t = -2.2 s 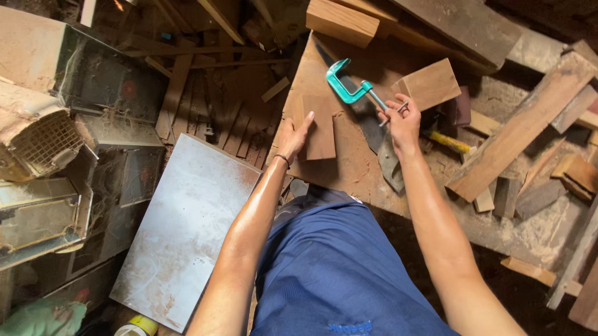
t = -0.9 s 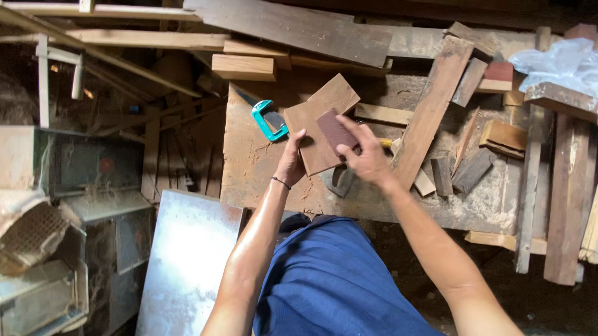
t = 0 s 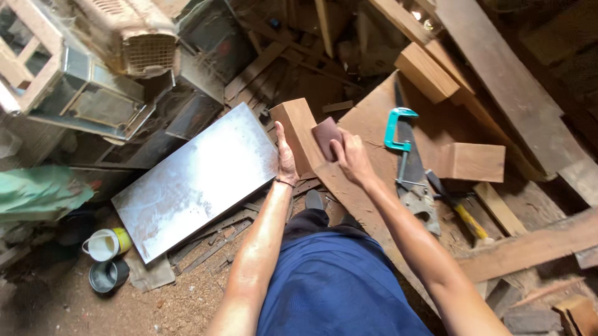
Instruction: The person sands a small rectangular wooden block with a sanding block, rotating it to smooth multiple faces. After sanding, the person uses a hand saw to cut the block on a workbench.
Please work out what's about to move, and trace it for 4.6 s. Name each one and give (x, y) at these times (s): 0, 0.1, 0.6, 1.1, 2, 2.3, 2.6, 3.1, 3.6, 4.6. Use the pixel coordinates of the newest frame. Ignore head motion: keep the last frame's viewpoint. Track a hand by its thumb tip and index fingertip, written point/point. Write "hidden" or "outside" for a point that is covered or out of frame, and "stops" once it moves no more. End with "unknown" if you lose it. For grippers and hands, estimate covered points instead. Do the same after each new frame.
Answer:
rectangular wooden block: (299, 136) (283, 137) (235, 139) (235, 137) (226, 123) (231, 125) (232, 125) (237, 120) (249, 124) (231, 125)
maroon sanding block: (327, 137) (324, 129) (268, 124) (286, 107) (264, 118) (262, 118) (247, 129) (236, 149) (245, 154) (248, 135)
left hand: (273, 128)/(297, 119) (254, 132)/(262, 126) (200, 143)/(222, 125) (202, 144)/(224, 124) (192, 127)/(197, 119) (198, 131)/(206, 123) (202, 134)/(216, 120) (206, 117)/(243, 105) (219, 119)/(258, 114) (211, 119)/(237, 111)
right hand: (334, 142)/(339, 128) (325, 135)/(332, 123) (275, 128)/(281, 115) (282, 112)/(291, 106) (274, 123)/(277, 110) (261, 120)/(271, 103) (256, 126)/(261, 111) (249, 153)/(244, 133) (255, 144)/(244, 137) (260, 143)/(254, 120)

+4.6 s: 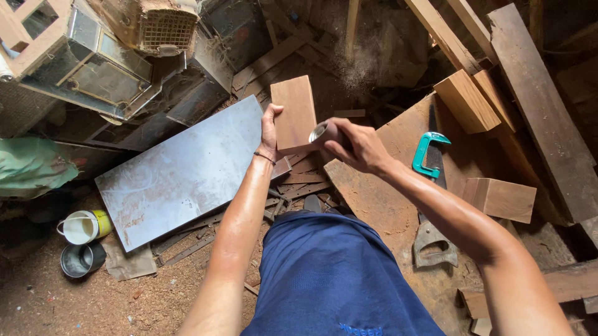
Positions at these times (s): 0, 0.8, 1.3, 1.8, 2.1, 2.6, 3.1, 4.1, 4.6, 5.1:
rectangular wooden block: (294, 115) (309, 124) (320, 133) (325, 129) (331, 105) (368, 96) (363, 105) (364, 111) (354, 120) (358, 105)
maroon sanding block: (325, 134) (328, 93) (346, 75) (312, 103) (318, 90) (295, 94) (317, 93) (330, 99) (329, 83) (315, 94)
left hand: (281, 103)/(303, 102) (302, 108)/(320, 111) (316, 118)/(323, 118) (308, 109)/(324, 103) (309, 91)/(317, 81) (310, 87)/(295, 75) (319, 83)/(306, 59) (325, 87)/(323, 79) (326, 68)/(325, 55) (316, 84)/(312, 76)
right hand: (327, 145)/(330, 121) (333, 99)/(336, 82) (342, 75)/(352, 61) (318, 116)/(325, 96) (338, 129)/(348, 105) (406, 99)/(389, 96) (395, 100)/(379, 100) (391, 106)/(379, 110) (365, 112)/(382, 85) (363, 101)/(390, 69)

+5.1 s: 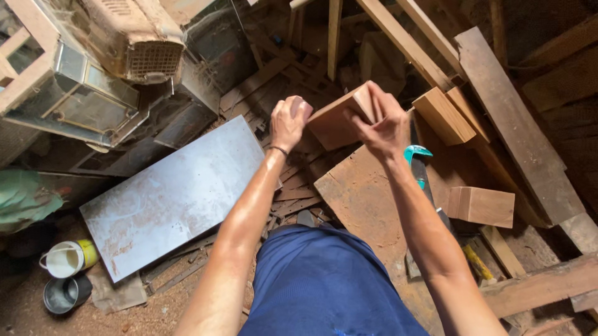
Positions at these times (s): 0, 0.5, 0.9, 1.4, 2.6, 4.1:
rectangular wooden block: (344, 119) (351, 112) (361, 114) (363, 107) (342, 137) (347, 146)
maroon sanding block: (303, 109) (309, 112) (319, 112) (326, 121) (328, 112) (325, 98)
left hand: (303, 100)/(299, 93) (313, 110)/(309, 107) (333, 119)/(335, 118) (355, 134)/(338, 125) (333, 98)/(325, 103) (324, 83)/(318, 91)
right hand: (348, 115)/(371, 84) (353, 111)/(377, 77) (371, 108)/(386, 78) (363, 96)/(390, 90) (344, 112)/(332, 121) (354, 126)/(336, 138)

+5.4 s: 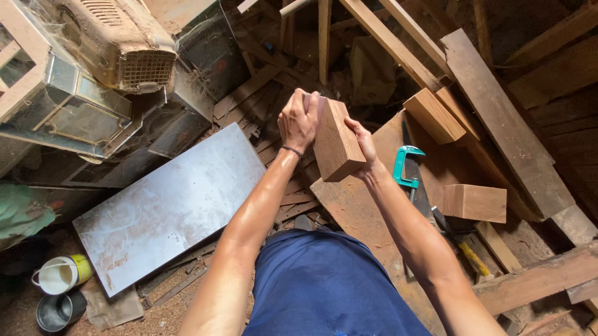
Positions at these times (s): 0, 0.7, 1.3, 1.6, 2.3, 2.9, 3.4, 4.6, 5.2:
rectangular wooden block: (337, 139) (337, 139) (334, 148) (345, 139) (340, 150) (351, 124) (344, 151) (374, 145) (372, 151)
maroon sanding block: (314, 106) (319, 119) (311, 118) (321, 130) (316, 130) (323, 139) (315, 121) (325, 156) (340, 145)
left hand: (318, 92)/(313, 102) (315, 100)/(310, 110) (306, 100)/(309, 110) (318, 111)/(319, 123) (312, 113)/(315, 126) (318, 115)/(318, 126) (312, 98)/(310, 110) (332, 145)/(326, 143) (352, 147)/(338, 123)
right hand: (349, 117)/(326, 118) (346, 116)/(325, 123) (340, 134)/(333, 120) (352, 130)/(343, 122) (348, 139)/(336, 133) (366, 109)/(344, 110) (363, 138)/(346, 132) (390, 141)/(372, 132) (393, 149)/(373, 140)

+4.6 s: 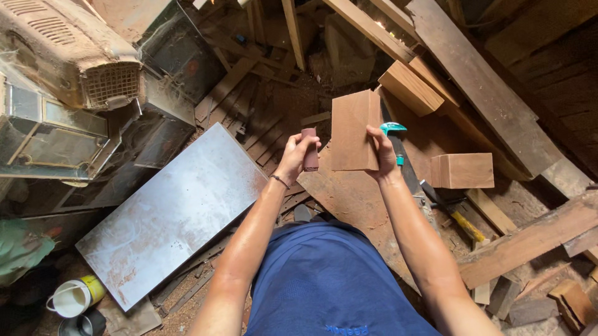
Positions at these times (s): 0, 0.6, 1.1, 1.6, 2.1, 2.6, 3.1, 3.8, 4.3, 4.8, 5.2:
rectangular wooden block: (356, 131) (355, 138) (349, 124) (345, 122) (340, 134) (356, 108) (324, 144) (326, 156) (338, 122) (338, 127) (330, 146)
maroon sanding block: (309, 149) (319, 137) (320, 139) (313, 111) (306, 104) (321, 123) (295, 109) (296, 116) (307, 128) (311, 123) (300, 117)
left hand: (315, 137)/(309, 136) (331, 138)/(315, 115) (325, 136)/(315, 115) (309, 110)/(310, 93) (303, 104)/(306, 84) (315, 115)/(319, 99) (291, 104)/(297, 90) (299, 115)/(296, 94) (305, 127)/(300, 107) (308, 121)/(307, 104) (297, 115)/(299, 98)
right hand: (370, 125)/(352, 118) (376, 132)/(355, 125) (364, 114)/(357, 107) (357, 112)/(356, 99) (347, 120)/(365, 92) (366, 97)/(384, 75) (331, 133)/(346, 107) (335, 147)/(348, 123) (348, 109)/(358, 90) (348, 117)/(361, 94) (338, 135)/(353, 110)

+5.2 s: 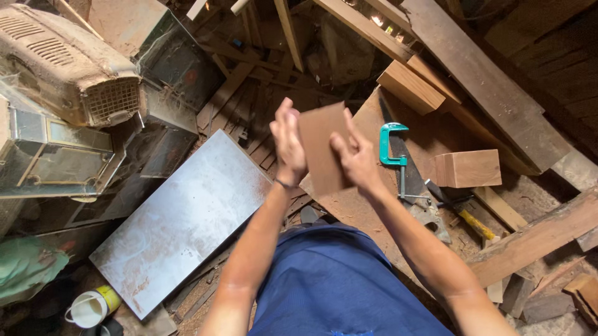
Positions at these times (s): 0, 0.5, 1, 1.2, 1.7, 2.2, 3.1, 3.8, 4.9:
rectangular wooden block: (326, 148) (324, 151) (344, 134) (343, 129) (337, 125) (325, 142) (325, 144) (332, 151) (328, 132)
maroon sanding block: (294, 121) (274, 105) (308, 136) (315, 145) (323, 143) (299, 113) (300, 114) (308, 114) hidden
left hand: (291, 119)/(293, 102) (261, 94)/(263, 78) (309, 124)/(302, 106) (319, 133)/(312, 116) (324, 140)/(310, 110) (303, 109)/(290, 90) (298, 113)/(292, 98) (305, 112)/(306, 101) (305, 125)/(305, 108)
right hand: (333, 137)/(348, 110) (334, 134)/(327, 123) (364, 128)/(335, 126) (363, 122)/(339, 119) (355, 119)/(331, 122) (338, 124)/(322, 122) (335, 127)/(323, 119) (341, 139)/(342, 122) (338, 121)/(343, 102)

